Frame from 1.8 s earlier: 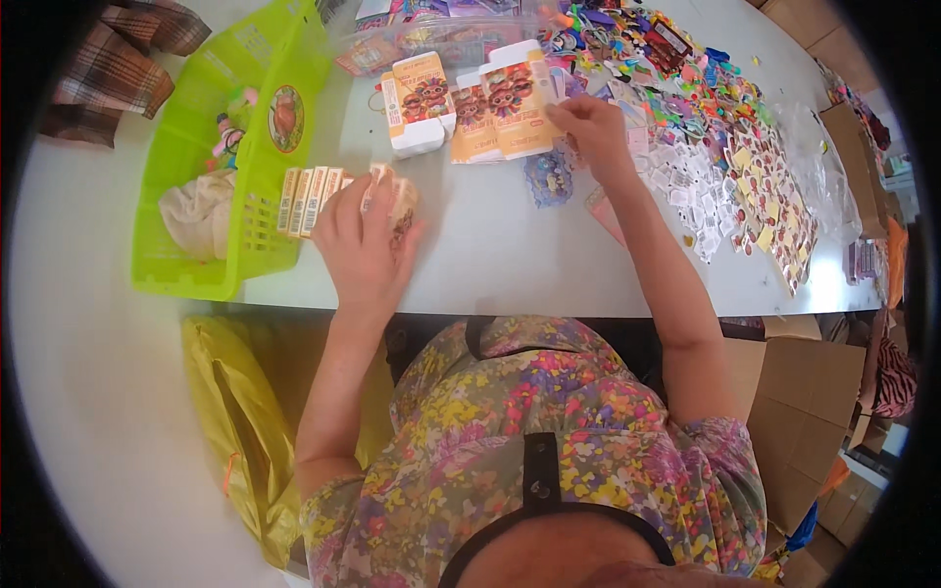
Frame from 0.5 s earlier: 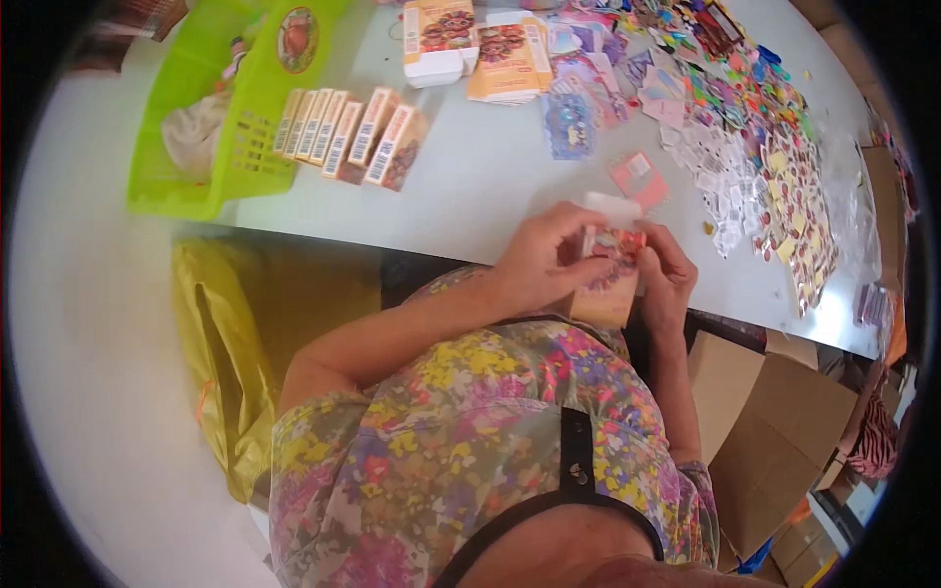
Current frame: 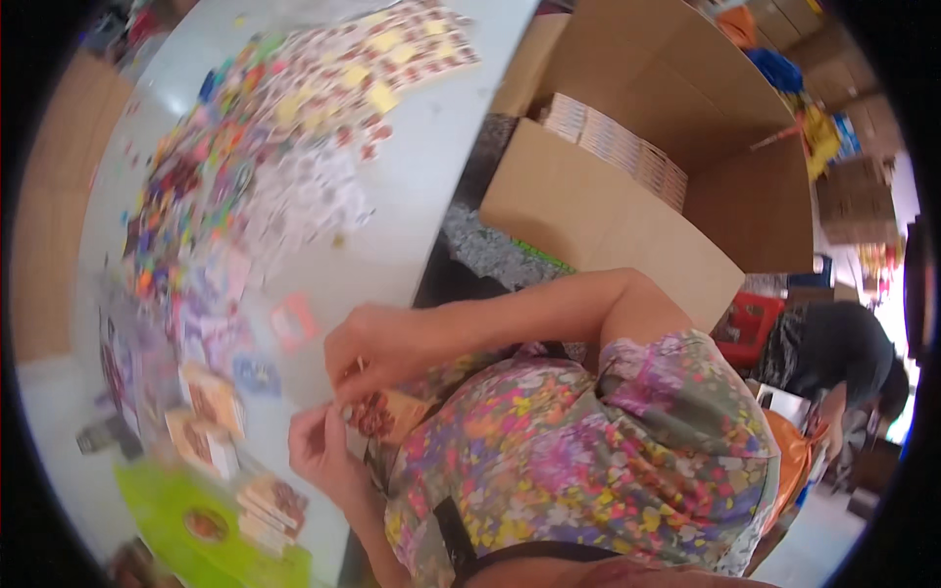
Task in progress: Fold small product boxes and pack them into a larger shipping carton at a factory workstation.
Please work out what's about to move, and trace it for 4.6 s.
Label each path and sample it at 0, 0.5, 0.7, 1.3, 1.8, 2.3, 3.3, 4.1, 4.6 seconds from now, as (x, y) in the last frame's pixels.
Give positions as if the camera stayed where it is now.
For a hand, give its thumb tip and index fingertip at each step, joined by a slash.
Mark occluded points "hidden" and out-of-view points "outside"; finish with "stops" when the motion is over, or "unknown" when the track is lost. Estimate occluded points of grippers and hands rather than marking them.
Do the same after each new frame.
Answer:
orange cartoon product box: (384, 413) (410, 386) (413, 377) (354, 381) (295, 384) (306, 332) (326, 347) (350, 400) (329, 417)
pink card packet: (293, 320) (293, 320) (293, 320) (293, 320) (293, 320) (293, 320) (293, 320) (293, 320) (315, 308)
small white paper tag: hidden hidden hidden hidden (305, 220) (299, 260) hidden hidden hidden
left hand: (334, 410)/(327, 411) (366, 387)/(370, 383) (367, 385)/(373, 370) (383, 382)/(290, 368) (324, 373)/(258, 374) (334, 334)/(267, 329) (353, 336)/(293, 330) (375, 391)/(316, 386) (350, 408)/(299, 411)
right hand: (350, 398)/(350, 386) (408, 360)/(409, 355) (420, 356)/(421, 346) (355, 330)/(355, 334) (309, 220)/(296, 214) (279, 249)/(285, 252) (303, 122)/(305, 100) (331, 362)/(317, 364) (322, 307)/(289, 282)

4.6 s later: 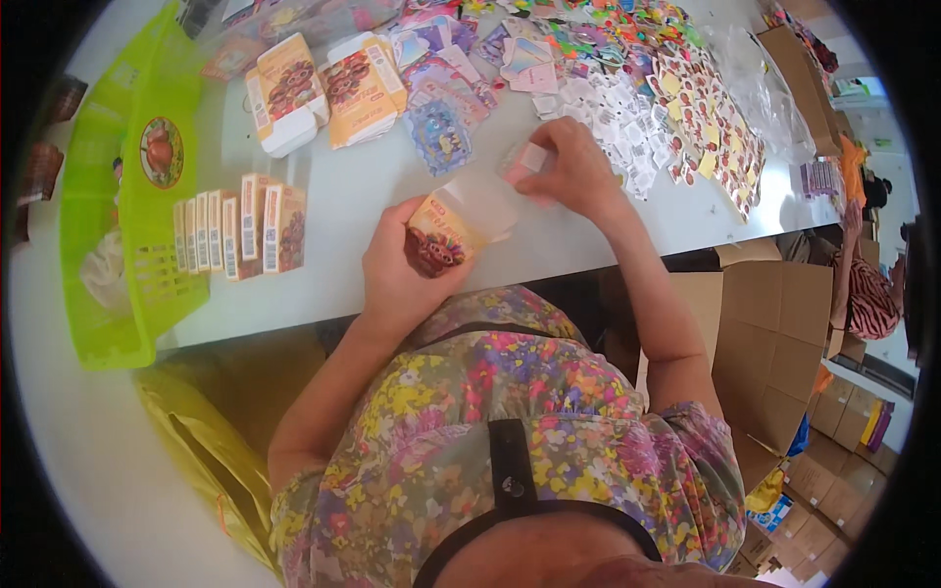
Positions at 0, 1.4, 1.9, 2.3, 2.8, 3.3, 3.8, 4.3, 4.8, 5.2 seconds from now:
orange cartoon product box: (443, 237) (444, 205) (444, 204) (414, 201) (429, 184) (445, 184) (445, 187) (455, 169) (475, 184) (493, 205)
pink card packet: (526, 166) (457, 159) (451, 154) (416, 152) (433, 129) (466, 158) (465, 160) (465, 128) (479, 138) (511, 157)
small white paper tag: hidden hidden (523, 171) (457, 168) hidden hidden hidden hidden hidden hidden
small plastic toy: hidden hidden hidden hidden hidden outside outside (472, 124) (479, 142) hidden
left hand: (472, 255)/(426, 199) (480, 218)/(421, 174) (477, 218)/(414, 172) (452, 208)/(386, 169) (460, 197)/(402, 152) (480, 209)/(421, 152) (478, 209)/(425, 152) (483, 186)/(425, 136) (506, 202)/(448, 147) (530, 217)/(479, 163)
right hand: (529, 173)/(537, 130) (486, 182)/(476, 159) (470, 181)/(464, 162) (445, 160)/(431, 143) (455, 132)/(426, 112) (536, 6)/outside outside/(560, 1) (473, 139)/(460, 117) (501, 147)/(490, 124) (508, 202)/(501, 178)

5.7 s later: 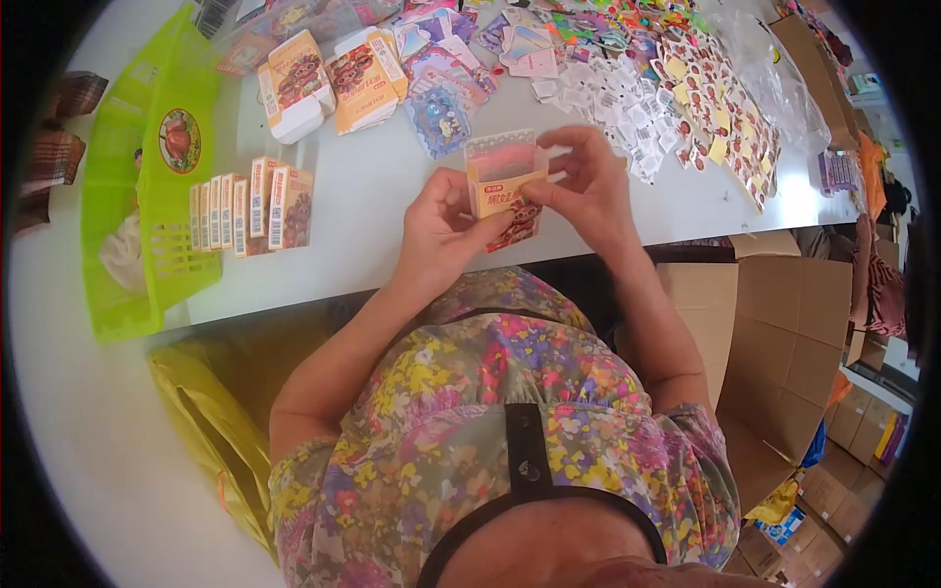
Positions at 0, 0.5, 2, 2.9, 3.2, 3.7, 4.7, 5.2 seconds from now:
orange cartoon product box: (509, 209) (496, 262) (504, 232) (459, 222) (482, 237) (452, 228) (458, 270) (465, 276)
pink card packet: (503, 157) (493, 209) (511, 182) (496, 210) (493, 191) (494, 213) (457, 216) (499, 103)
left hand: (504, 218)/(483, 178) (489, 252)/(478, 212) (497, 266)/(495, 219) (436, 226)/(443, 197) (471, 257)/(475, 227) (415, 242)/(429, 211) (452, 277)/(422, 231) (463, 281)/(436, 240)
right hand: (526, 193)/(533, 161) (521, 224)/(517, 207) (535, 177)/(526, 175) (513, 207)/(509, 199) (514, 177)/(510, 185) (509, 207)/(496, 198) (467, 203)/(466, 199) (539, 86)/(531, 72)

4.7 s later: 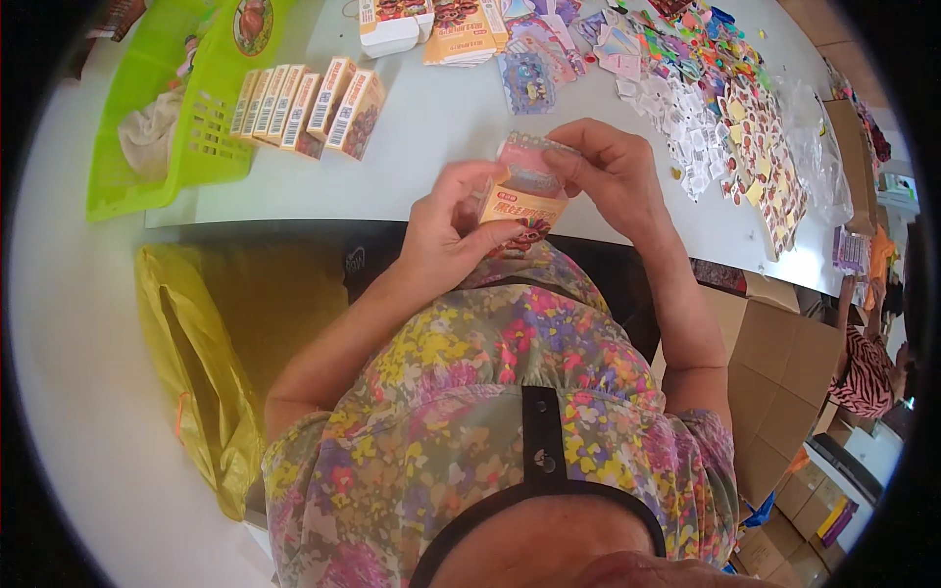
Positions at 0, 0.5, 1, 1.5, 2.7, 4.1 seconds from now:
orange cartoon product box: (520, 216) (523, 225) (523, 223) (540, 223) (520, 176) (487, 146)
pink card packet: (534, 165) (600, 78) (508, 68) (508, 68) (508, 68) (552, 50)
left hand: (511, 223)/(495, 169) (519, 231)/(505, 183) (510, 216)/(499, 184) (519, 248)/(515, 222) (521, 190)/(513, 158) (458, 115)/(472, 137)
right hand: (549, 155)/(545, 152) (638, 76)/(631, 63) (556, 203)/(558, 175) (561, 231)/(574, 196) (539, 193)/(530, 150) (574, 77)/(581, 67)

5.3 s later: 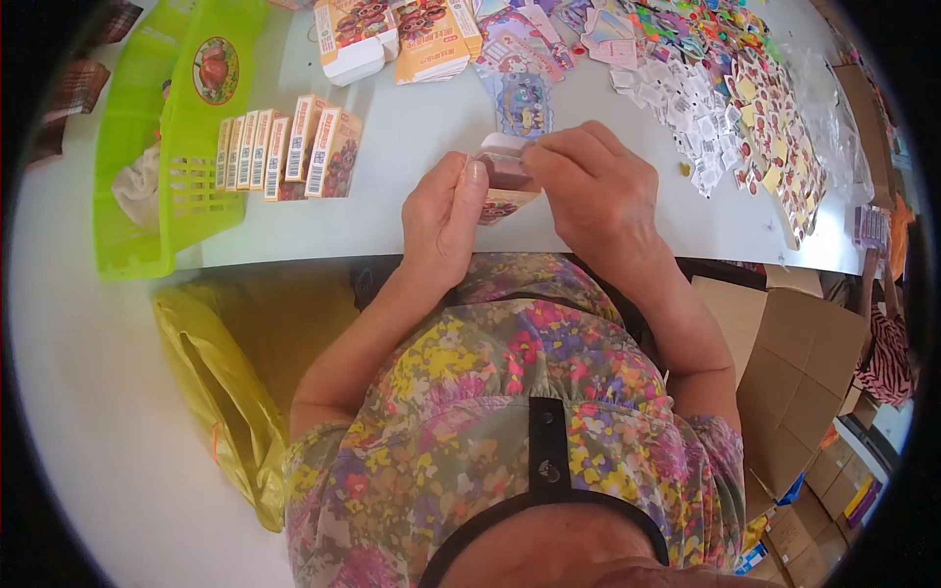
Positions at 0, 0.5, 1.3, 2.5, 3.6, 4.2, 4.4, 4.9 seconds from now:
orange cartoon product box: (504, 191) (522, 220) (537, 226) (525, 230) (552, 246) (562, 250) (557, 251) (444, 156)
pink card packet: (509, 168) (518, 199) (542, 184) hidden hidden hidden hidden hidden
left hand: (477, 169)/(487, 182) (521, 223)/(523, 197) (524, 231)/(533, 202) (501, 171)/(560, 213) (543, 235)/(542, 202) (561, 208)/(560, 190) (554, 214)/(550, 204) (418, 209)/(342, 185)
right hand: (551, 173)/(536, 162) (562, 194)/(557, 189) (567, 185)/(566, 181) (559, 169)/(561, 163) (577, 216)/(574, 196) (597, 219)/(589, 213) (591, 221)/(585, 213) (482, 158)/(460, 124)

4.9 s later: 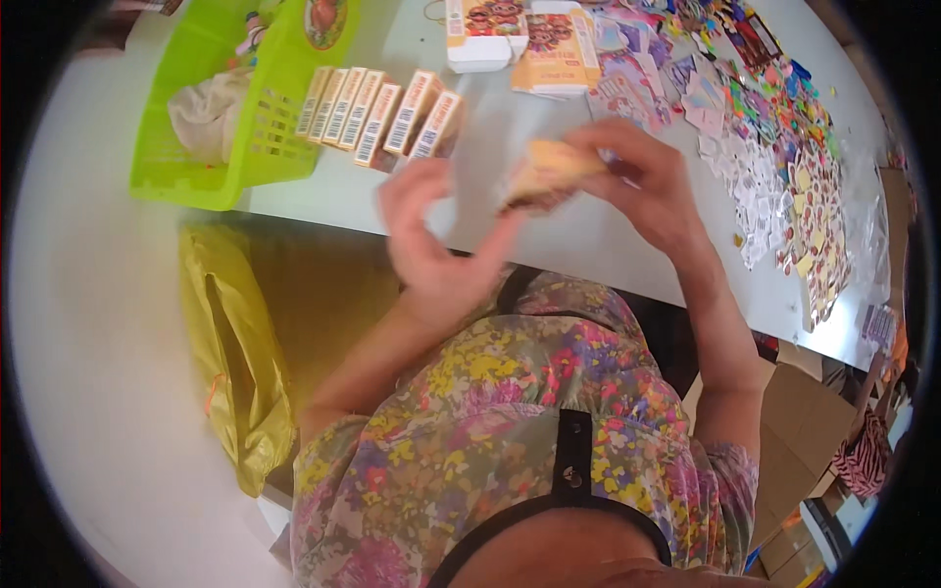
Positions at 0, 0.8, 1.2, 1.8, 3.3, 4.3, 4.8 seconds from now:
orange cartoon product box: (550, 173) (465, 155) (553, 176) (630, 221) (737, 336) stops
orange cartoon product box: (437, 129) (460, 182) (554, 205) (629, 233) (735, 335) stops
orange cartoon product box: (413, 113) (413, 113) (424, 102) (546, 134) (758, 356) stops
orange cartoon product box: (378, 125) (378, 125) (397, 97) (518, 107) (737, 375) stops
left hand: (517, 217)/(460, 174) (453, 194)/(409, 159) (419, 134)/(392, 105) (533, 158)/(518, 91) (743, 357)/(770, 347) stops
right hand: (584, 187)/(574, 149) (493, 192)/(482, 126) (567, 213)/(548, 150) (626, 250)/(646, 234) (741, 342)/(744, 327) (734, 337)/(755, 340) (731, 338)/(754, 343)

